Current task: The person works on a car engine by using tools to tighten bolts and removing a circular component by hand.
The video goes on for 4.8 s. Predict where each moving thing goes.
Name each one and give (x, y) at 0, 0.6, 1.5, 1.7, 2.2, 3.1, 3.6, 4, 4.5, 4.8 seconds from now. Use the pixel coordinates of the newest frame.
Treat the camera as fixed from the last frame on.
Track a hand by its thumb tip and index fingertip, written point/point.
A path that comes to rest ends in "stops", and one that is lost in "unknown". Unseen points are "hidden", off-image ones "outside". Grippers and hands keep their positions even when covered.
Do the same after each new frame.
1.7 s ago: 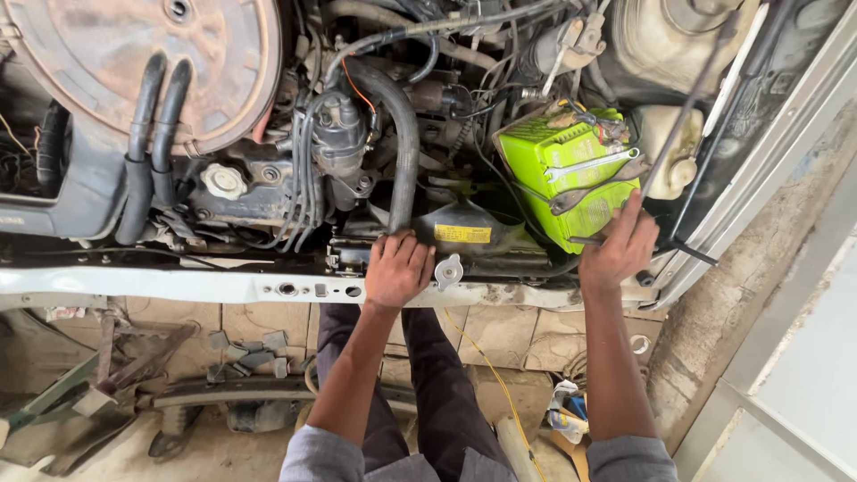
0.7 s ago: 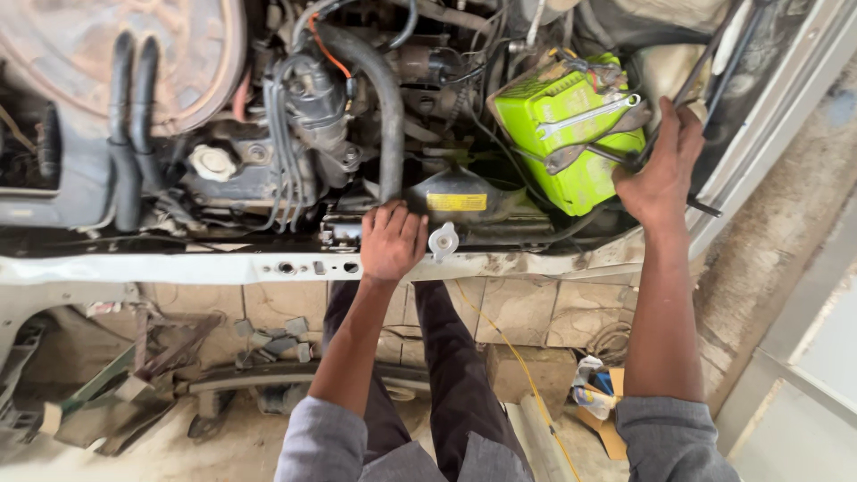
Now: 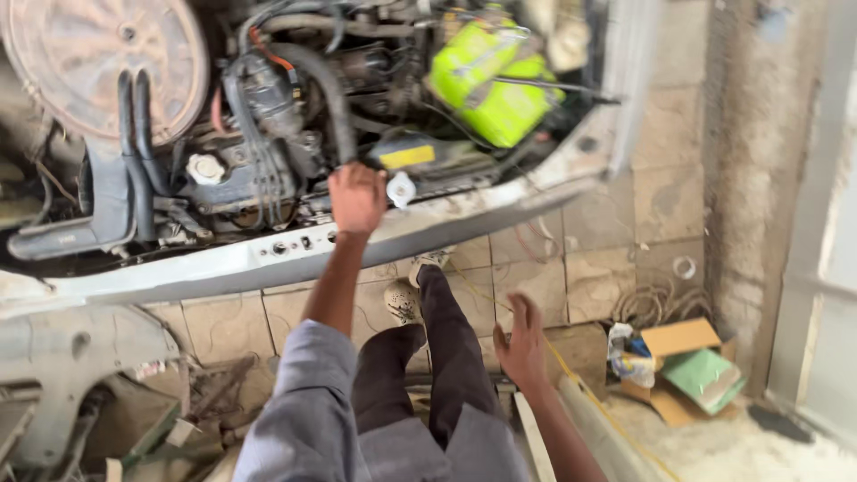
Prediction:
left hand: (384, 179)/(377, 182) (415, 326)/(403, 296) (738, 153)/(709, 159) (723, 93)/(694, 105) outside outside outside outside unknown
right hand: (500, 328)/(512, 298) (554, 432)/(571, 420) outside outside outside outside outside unknown

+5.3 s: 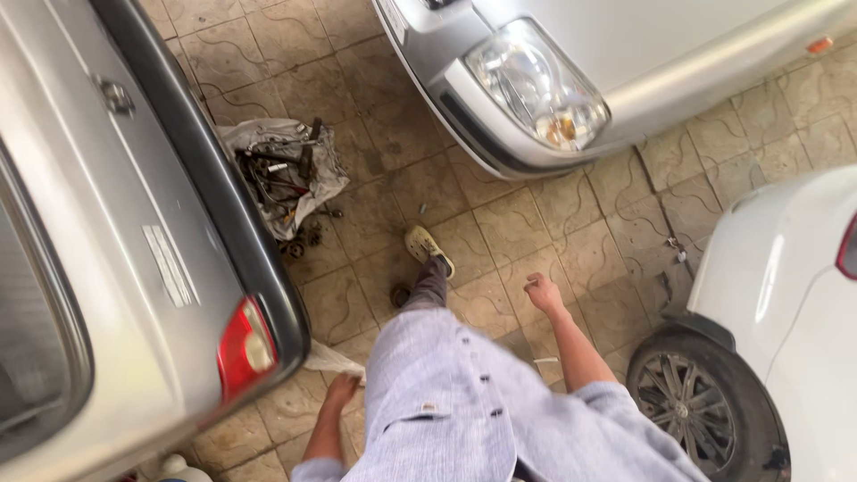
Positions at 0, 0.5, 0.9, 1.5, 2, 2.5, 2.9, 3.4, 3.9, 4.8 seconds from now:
left hand: (363, 370)/(363, 369) (310, 105)/(305, 111) (246, 32)/(251, 44) outside outside outside outside outside outside outside
right hand: (521, 283)/(525, 274) (439, 80)/(442, 76) outside outside outside outside outside outside outside outside

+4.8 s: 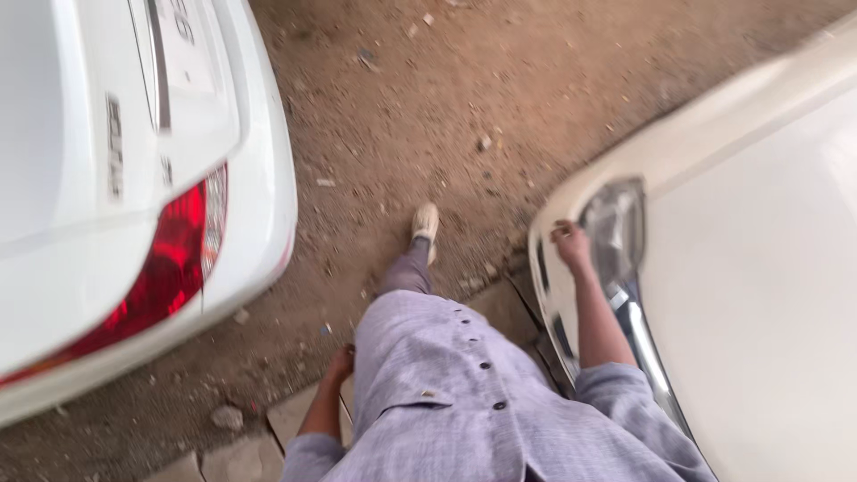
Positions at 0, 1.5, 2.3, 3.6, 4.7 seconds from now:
chrome T-handle socket wrench with black handle: hidden outside outside outside (364, 3)
left hand: (363, 339)/(363, 335) outside outside outside outside
right hand: (549, 229)/(550, 221) outside outside outside (376, 31)/(371, 11)

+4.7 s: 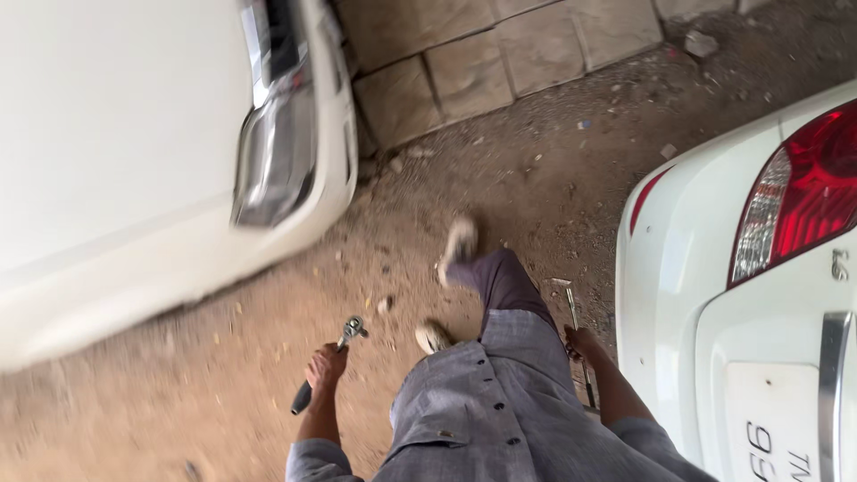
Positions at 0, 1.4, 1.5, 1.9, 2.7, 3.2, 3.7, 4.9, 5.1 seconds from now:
chrome ratchet with black grip: (329, 361) outside outside outside outside hidden hidden outside outside
chrome T-handle socket wrench with black handle: (577, 341) outside outside outside outside outside outside outside outside
left hand: (350, 340)/(341, 345) outside outside outside outside outside outside outside outside
right hand: (559, 316)/(566, 336) outside outside outside outside outside outside outside outside

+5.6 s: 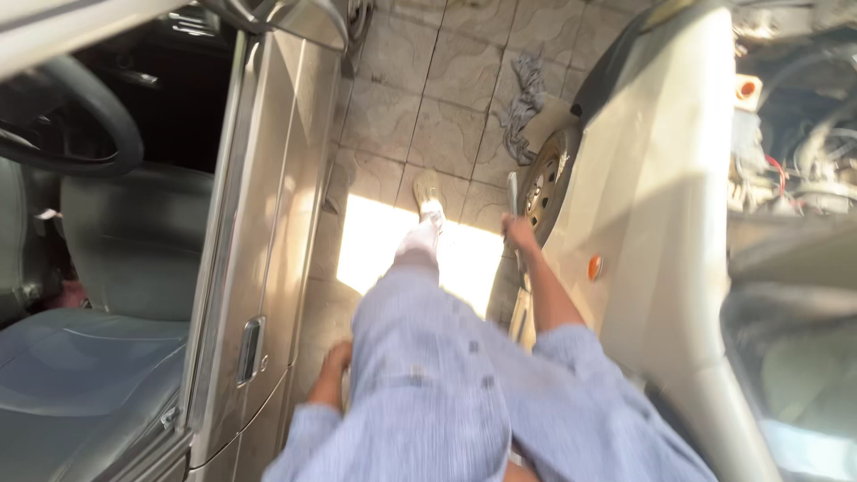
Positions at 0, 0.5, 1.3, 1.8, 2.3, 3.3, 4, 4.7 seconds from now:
chrome ratchet with black grip: (326, 319) (384, 59) outside outside outside outside outside outside
chrome T-handle socket wrench with black handle: (516, 224) (567, 75) outside outside outside outside outside outside
left hand: (361, 328)/(349, 342) (399, 57)/(389, 76) outside outside outside outside outside outside
right hand: (500, 214)/(502, 231) (551, 65)/(554, 85) outside outside outside outside outside outside

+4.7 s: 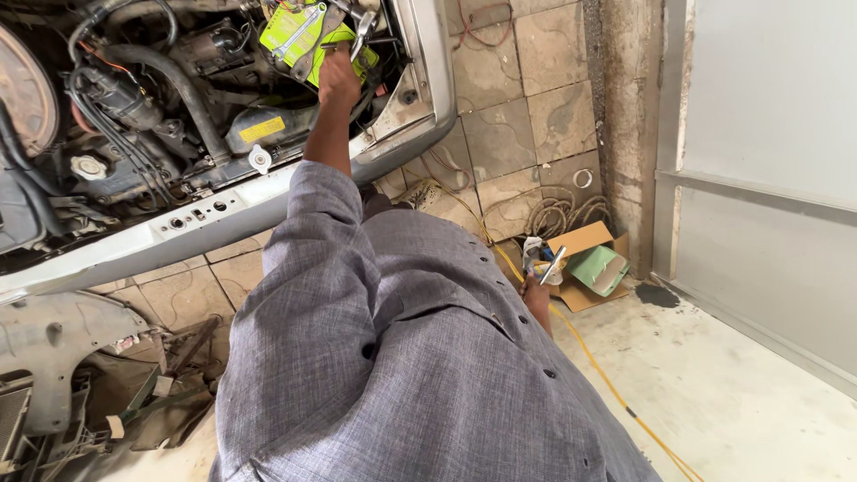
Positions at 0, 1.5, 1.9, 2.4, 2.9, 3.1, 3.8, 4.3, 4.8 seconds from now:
chrome ratchet with black grip: (352, 54) (343, 81) stops
chrome T-handle socket wrench with black handle: (542, 280) (314, 152) (239, 215) (215, 233) (258, 167) (279, 158) (305, 275) (274, 316) (230, 326)
small metal socket: hidden (401, 126) (341, 75) (331, 70) stops
left hand: (347, 75)/(344, 52) (334, 189)/(341, 197) (275, 245)/(286, 250) (259, 259)/(271, 264) (298, 201)/(313, 207) (328, 186)/(342, 188) (271, 281)/(270, 272) (216, 317)/(185, 315) (188, 313)/(185, 312)
right hand: (527, 265)/(522, 280) (387, 131)/(385, 121) (335, 84)/(334, 74) (326, 83)/(320, 59) (323, 246)/(309, 207) (344, 219)/(337, 201) (376, 276)/(386, 272) (327, 323)/(325, 310) (258, 347)/(255, 337)

